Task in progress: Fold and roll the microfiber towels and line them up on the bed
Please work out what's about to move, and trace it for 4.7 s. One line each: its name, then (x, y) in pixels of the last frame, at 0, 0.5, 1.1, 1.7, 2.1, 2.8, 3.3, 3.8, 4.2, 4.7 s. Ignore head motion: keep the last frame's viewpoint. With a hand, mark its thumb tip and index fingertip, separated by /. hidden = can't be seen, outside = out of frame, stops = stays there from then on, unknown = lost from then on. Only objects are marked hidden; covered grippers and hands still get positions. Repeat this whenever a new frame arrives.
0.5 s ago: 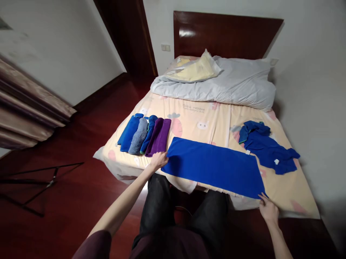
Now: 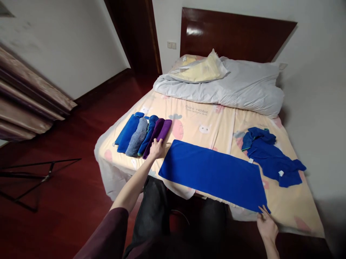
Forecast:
blue microfiber towel: (214, 173) (213, 174) (209, 177) (207, 173) (207, 173) (199, 165) (202, 164) stops
rolled purple towel: (160, 135) (157, 133) (152, 135) stops
left hand: (161, 146)/(161, 141) (163, 142)/(167, 136) (157, 134)/(160, 127) (172, 143)/(172, 140) (175, 143)/(174, 142) (165, 132)/(164, 133) (172, 146)/(171, 140) (185, 157)/(186, 147) (196, 167)/(199, 158) (166, 157)/(166, 150)
right hand: (259, 213)/(258, 205) (258, 214)/(257, 206) (258, 214)/(257, 207) (253, 167)/(249, 160) (255, 159)/(256, 153) (246, 160)/(247, 160) (248, 144)/(253, 141) (224, 166)/(227, 158) (201, 167)/(202, 159) (238, 181)/(242, 174)

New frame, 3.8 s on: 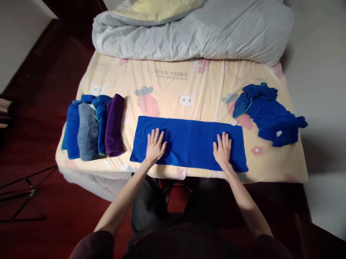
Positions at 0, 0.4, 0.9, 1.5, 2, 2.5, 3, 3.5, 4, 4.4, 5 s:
left hand: (167, 143)/(165, 131) (183, 150)/(184, 140) (145, 149)/(142, 139) (130, 157)/(132, 152) (162, 149)/(161, 139) (180, 150)/(182, 139) (156, 127)/(152, 118) (153, 125)/(148, 116) stops
right hand: (214, 144)/(217, 133) (189, 150)/(189, 140) (231, 155)/(235, 146) (232, 156)/(238, 147) (232, 157)/(239, 146) (230, 155)/(237, 146) (232, 155)/(238, 146) (231, 154)/(237, 145) (193, 136)/(195, 126) (231, 131)/(237, 124) (234, 155)/(240, 146)

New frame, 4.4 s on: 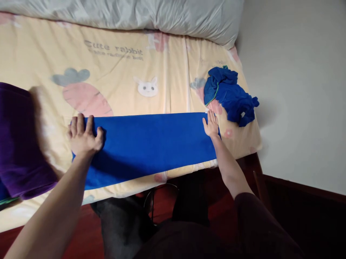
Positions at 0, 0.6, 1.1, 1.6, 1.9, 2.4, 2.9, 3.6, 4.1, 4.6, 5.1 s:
blue microfiber towel: (156, 146) (156, 146) (156, 146) (156, 146) (156, 146) (156, 146) (156, 146) (160, 140) (160, 159) (145, 220) (146, 251)
left hand: (102, 129)/(93, 115) (102, 128)/(91, 116) (98, 147)/(88, 136) (110, 206)/(96, 195) (149, 219)/(152, 208) (168, 197)/(169, 190) (165, 176)/(166, 175) (164, 171)/(167, 166) (159, 203)/(164, 201) outside unknown
right hand: (205, 119)/(209, 111) (211, 142)/(215, 132) (211, 142)/(215, 132) (214, 152)/(218, 142) (217, 159)/(220, 149) (183, 164)/(181, 164) (160, 128)/(159, 126) (159, 110)/(160, 111) (153, 105)/(160, 103) (248, 148)/(220, 109) unknown

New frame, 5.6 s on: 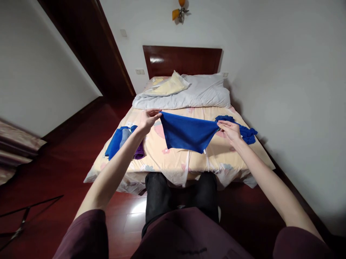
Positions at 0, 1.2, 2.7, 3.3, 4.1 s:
blue microfiber towel: (188, 132) (178, 123) (181, 150) (181, 153) (181, 155)
left hand: (165, 113)/(161, 112) (157, 110)/(156, 109) (165, 167)/(162, 166) (168, 150)/(165, 152) (170, 134)/(167, 134)
right hand: (217, 124)/(218, 122) (199, 117)/(203, 116) (195, 166)/(201, 166) (194, 151)/(199, 152) (192, 136)/(195, 137)

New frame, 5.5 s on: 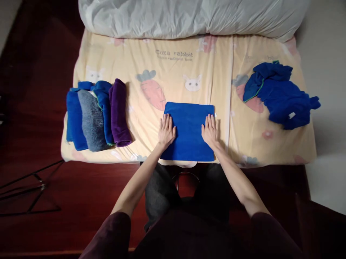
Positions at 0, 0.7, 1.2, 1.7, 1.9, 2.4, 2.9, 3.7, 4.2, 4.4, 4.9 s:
left hand: (178, 128)/(175, 116) (182, 148)/(180, 135) (182, 118)/(179, 108) (178, 117)/(172, 106) (183, 146)/(183, 133) (161, 165)/(163, 153) (166, 158)/(175, 152) (164, 160)/(171, 157) (168, 154)/(171, 152) (164, 151)/(165, 151) (163, 149)/(163, 151)
right hand: (199, 126)/(203, 116) (194, 147)/(198, 135) (196, 121)/(200, 109) (203, 114)/(208, 104) (192, 138)/(194, 125) (212, 165)/(213, 154) (208, 160)/(203, 153) (212, 162)/(207, 158) (210, 156)/(209, 152) (212, 156)/(213, 157) (212, 154)/(216, 159)

